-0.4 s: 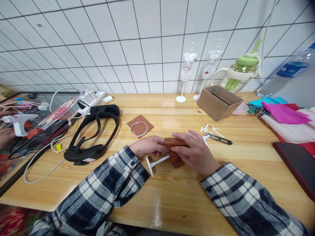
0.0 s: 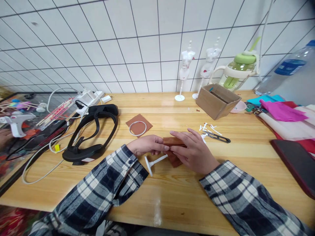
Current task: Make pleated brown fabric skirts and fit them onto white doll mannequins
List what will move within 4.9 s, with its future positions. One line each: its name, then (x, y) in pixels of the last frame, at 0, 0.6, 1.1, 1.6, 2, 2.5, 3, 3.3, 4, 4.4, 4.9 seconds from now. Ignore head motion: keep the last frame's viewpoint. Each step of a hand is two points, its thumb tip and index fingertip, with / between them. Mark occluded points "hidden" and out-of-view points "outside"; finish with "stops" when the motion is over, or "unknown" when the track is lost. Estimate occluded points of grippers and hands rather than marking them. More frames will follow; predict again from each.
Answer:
white doll mannequin with brown pleated skirt: (171, 148) (176, 147) (183, 137) (163, 115) (166, 120) (170, 123) (175, 126) (170, 123) (177, 127) (167, 125) (175, 132)
left hand: (170, 149)/(166, 153) (170, 149)/(160, 150) (172, 156)/(163, 162) (171, 139)/(167, 142) (173, 143)/(169, 146) (175, 146)/(170, 149) (176, 148)/(174, 149) (175, 146)/(171, 150) (177, 149)/(178, 151) (173, 148)/(175, 151) (177, 152)/(181, 154)
right hand: (175, 151)/(170, 151) (201, 141)/(192, 132) (207, 126)/(205, 113) (182, 141)/(176, 132) (185, 139)/(178, 133) (190, 135)/(187, 129) (197, 144)/(190, 132) (198, 142)/(186, 132) (194, 142)/(189, 139) (193, 152)/(178, 139) (195, 139)/(191, 142)

